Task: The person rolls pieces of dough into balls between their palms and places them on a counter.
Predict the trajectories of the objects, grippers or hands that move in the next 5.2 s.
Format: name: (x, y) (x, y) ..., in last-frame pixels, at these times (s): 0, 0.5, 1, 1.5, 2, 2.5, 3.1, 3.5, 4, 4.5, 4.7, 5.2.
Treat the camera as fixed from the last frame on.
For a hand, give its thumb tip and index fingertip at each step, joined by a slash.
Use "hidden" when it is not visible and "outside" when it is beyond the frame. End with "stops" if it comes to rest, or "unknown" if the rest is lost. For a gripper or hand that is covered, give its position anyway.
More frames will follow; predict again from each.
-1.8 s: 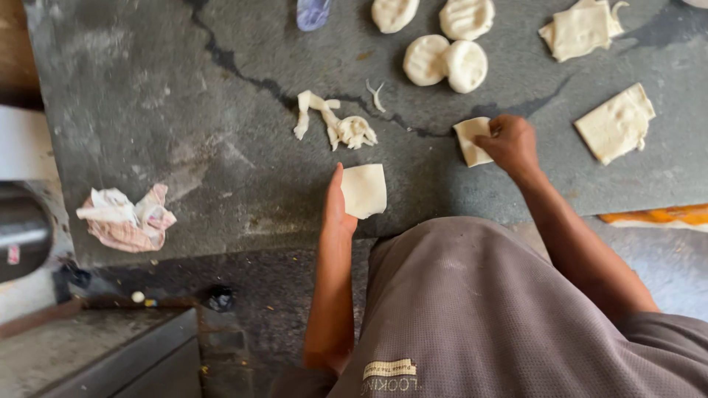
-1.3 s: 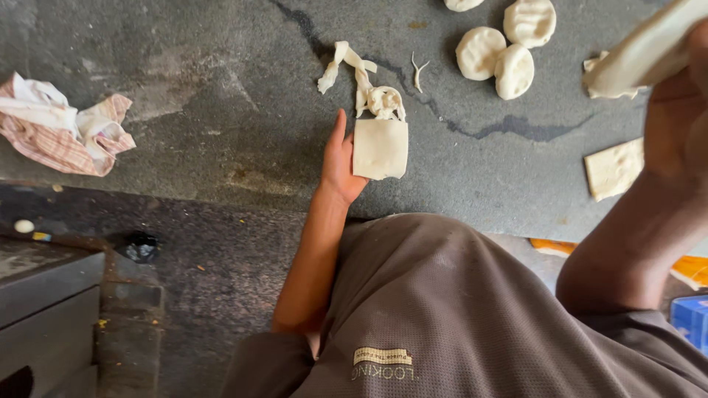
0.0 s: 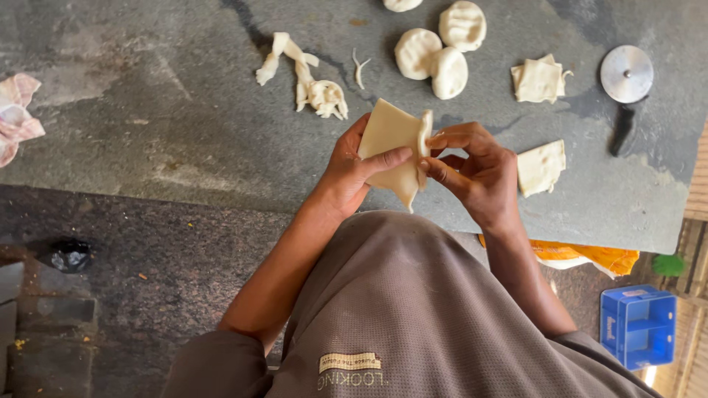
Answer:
smooth dough square: (387, 144) (434, 137) (364, 146) (355, 151) (355, 151) (355, 151) (355, 151) (355, 151) (355, 151) (369, 168) (374, 171) (439, 101)
creased dough square: (424, 149) (424, 154) (396, 159) (390, 160) (405, 139) (411, 160) (372, 146) (359, 153) (351, 153) (371, 162) (375, 168) (436, 92)
left hand: (403, 153)/(398, 124) (398, 141)/(390, 122) (320, 146)/(308, 129) (380, 166)/(370, 155) (386, 150)/(384, 128) (399, 165)/(401, 138) (357, 142)/(349, 138) (331, 141)/(334, 133) (325, 154)/(307, 131) (374, 159)/(350, 141) (387, 163)/(360, 155) (388, 79)/(391, 54)
right hand: (426, 166)/(431, 144) (458, 144)/(448, 143) (392, 178)/(396, 167) (398, 165)/(396, 157) (437, 144)/(451, 127) (414, 158)/(416, 149) (448, 127)/(433, 123) (373, 177)/(358, 135) (385, 162)/(388, 146) (394, 159)/(398, 149) (406, 154)/(407, 146) (491, 62)/(442, 47)

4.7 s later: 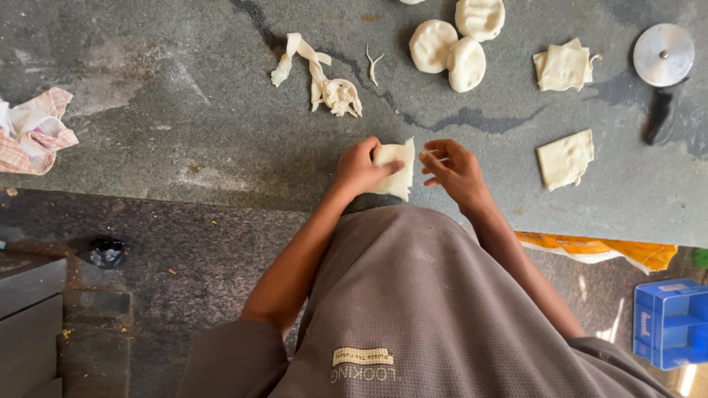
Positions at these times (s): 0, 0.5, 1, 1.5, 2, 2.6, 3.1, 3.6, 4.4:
smooth dough square: (391, 172) (463, 108) (454, 147) (414, 135) (414, 135) (414, 135) (414, 135) (466, 133) (449, 114)
creased dough square: (392, 167) (458, 95) (457, 140) (421, 133) (421, 133) (421, 133) (423, 118) (465, 132) (447, 114)
long dough scrap strip: (301, 53) (301, 53) (301, 53) (301, 53) (312, 83) (588, 133) (420, 103) hidden hidden
clump of dough scraps: (340, 97) (340, 97) (340, 97) (340, 97) (336, 104) (330, 116) stops
left hand: (403, 163)/(377, 154) (409, 82)/(412, 54) (410, 130)/(383, 103) (327, 103)/(299, 85) (357, 90)/(325, 74) (336, 63)/(324, 82) (389, 118)/(372, 106) (411, 127)/(397, 109) (420, 115)/(409, 110)
right hand: (424, 154)/(425, 146) (518, 64)/(466, 47) (490, 100)/(454, 106) (364, 55)/(363, 14) (339, 81)/(331, 67) (615, 85)/(620, 55) (424, 127)/(435, 101) (470, 137)/(480, 120) (478, 120)/(492, 106)

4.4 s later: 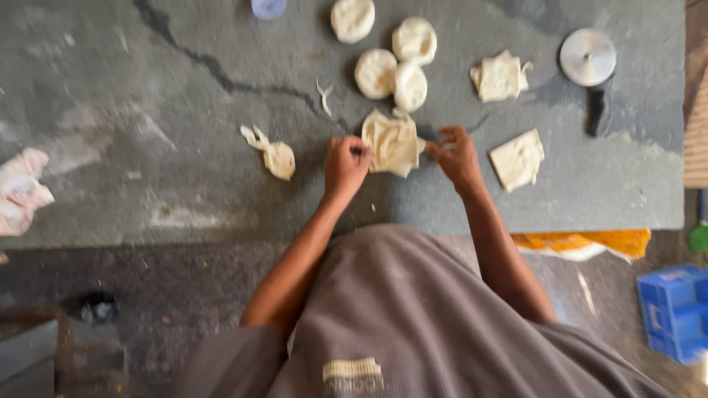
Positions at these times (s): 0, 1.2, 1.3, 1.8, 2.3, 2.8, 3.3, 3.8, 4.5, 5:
smooth dough square: (392, 144) (371, 145) (377, 151) (402, 128) (421, 121) (460, 156) (490, 129) (484, 135) (498, 144) (534, 120)
creased dough square: (392, 144) (371, 145) (377, 150) (402, 128) (422, 121) hidden hidden hidden hidden hidden
left hand: (371, 148)/(360, 145) (365, 137)/(369, 119) (371, 144)/(373, 118) (380, 122)/(371, 95) (337, 82)/(401, 39) (351, 70)/(419, 19) (393, 67)/(428, 15) (370, 81)/(437, 39) (385, 93)/(443, 20) (399, 84)/(461, 9)
right hand: (424, 145)/(435, 131) (401, 127)/(408, 111) (418, 109)/(407, 106) (420, 104)/(386, 99) (419, 129)/(407, 92) (448, 144)/(461, 103) (456, 131)/(472, 104) (460, 131)/(493, 78) (456, 139)/(473, 108) (486, 104)/(506, 69)

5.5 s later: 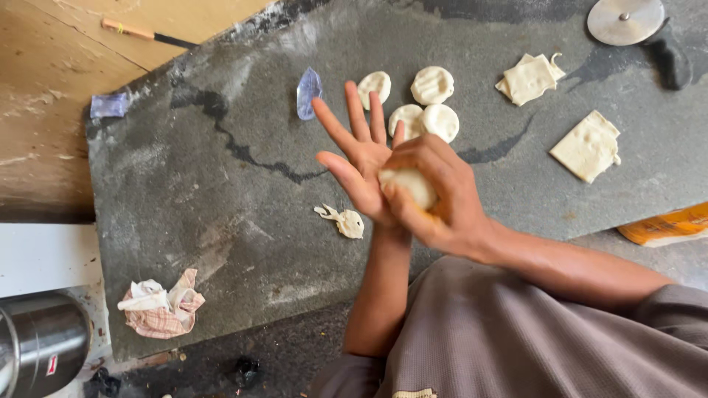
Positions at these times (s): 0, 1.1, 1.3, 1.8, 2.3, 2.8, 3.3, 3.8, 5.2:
smooth dough square: (407, 188) (405, 200) (407, 203) (403, 207) (413, 196) (407, 174) (424, 161) stops
clump of dough scraps: (347, 223) (347, 223) (347, 223) (347, 223) (347, 223) (347, 223) (347, 223) (342, 221) (354, 210)
neat stack of dough squares: (586, 146) (586, 146) (586, 146) (586, 146) (586, 146) (555, 157) (425, 170) (317, 262) (362, 212)
left hand: (315, 160)/(321, 97) (358, 183)/(354, 182) (306, 220)/(291, 222) (313, 233)/(304, 232) (424, 192)/(394, 185) (424, 176)/(394, 165) (343, 213)/(366, 207) (291, 259)/(302, 249) (367, 199)/(344, 194)
right hand: (389, 180)/(389, 160) (396, 211)/(393, 191) (399, 207)/(397, 187) (396, 190)/(409, 194) (504, 87)/(522, 103) (564, 147)/(586, 134) (433, 180)/(433, 170) (360, 231)/(342, 225) (534, 75)/(560, 60)

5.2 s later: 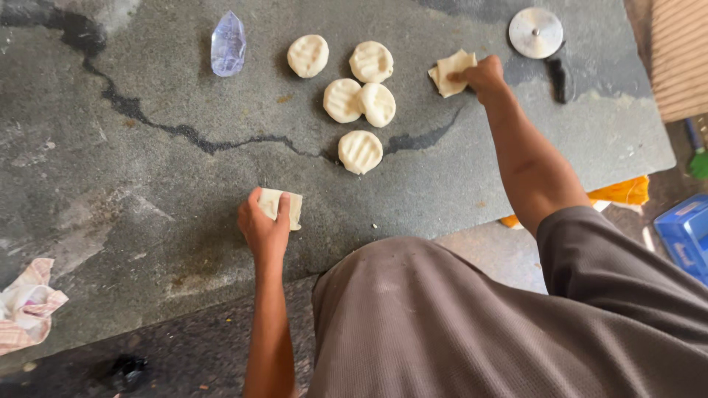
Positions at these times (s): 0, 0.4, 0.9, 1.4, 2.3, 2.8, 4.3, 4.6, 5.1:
clump of dough scraps: (271, 207) (261, 229) (261, 229) (261, 229) (261, 229) (261, 229) hidden hidden hidden
neat stack of dough squares: (281, 209) (267, 229) (267, 229) (267, 229) (267, 229) (267, 229) (283, 179) (279, 161) (265, 186)
ragged stack of dough squares: (452, 73) (384, 114) (337, 183) (322, 174) (338, 205) (388, 189) (407, 192) stops
left hand: (286, 194)/(259, 187) (320, 167)/(314, 160) (283, 169)/(323, 162) (259, 146)/(311, 109) (250, 154)/(271, 80) (314, 147)/(315, 80) (254, 186)/(271, 169) (220, 191)/(234, 152) (178, 212)/(221, 117)
right hand: (450, 75)/(471, 63) (385, 121)/(391, 98) (334, 137)/(325, 137) (332, 165)/(318, 145) (341, 189)/(334, 173) (372, 169)/(378, 165) (285, 156)/(273, 157) (288, 144)/(270, 133) (259, 211)/(241, 178)

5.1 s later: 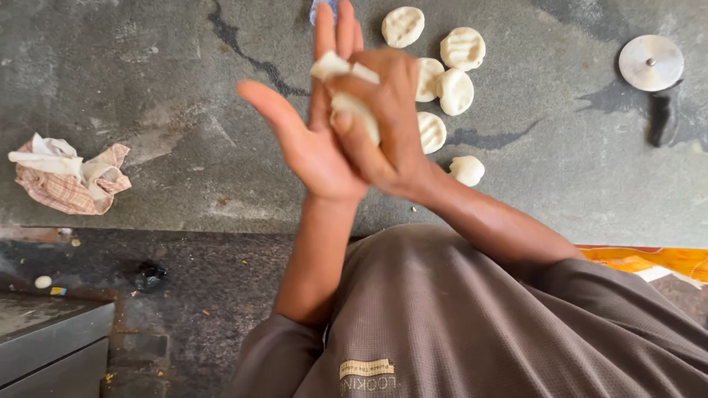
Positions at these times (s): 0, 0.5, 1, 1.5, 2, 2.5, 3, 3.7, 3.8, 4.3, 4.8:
neat stack of dough squares: (352, 102) (370, 140) (412, 142) (411, 149) (473, 130) (439, 173) (439, 173) (409, 180) (404, 181) (427, 180) hidden
ragged stack of dough squares: (467, 170) (467, 170) (467, 170) (467, 170) (467, 170) (467, 170) (489, 160) (465, 171) (465, 171) (465, 171) hidden
left hand: (261, 103)/(326, 31) (275, 80)/(314, 10) (340, 81)/(352, 8) (321, 84)/(379, 13) (316, 97)/(343, 72) (309, 156)/(309, 152) (319, 173)/(312, 168) (283, 218)/(266, 208) (271, 229)/(252, 220) (193, 298)/(184, 287) (51, 388)/(45, 379)
right hand: (339, 122)/(336, 83) (363, 146)/(363, 110) (399, 120)/(397, 114) (391, 132)/(401, 111) (464, 143)/(490, 102) (510, 152)/(522, 132) (497, 172)/(500, 148) (409, 207)/(405, 181) (403, 204)/(399, 184) (314, 183)/(310, 174) (126, 304)/(122, 294)

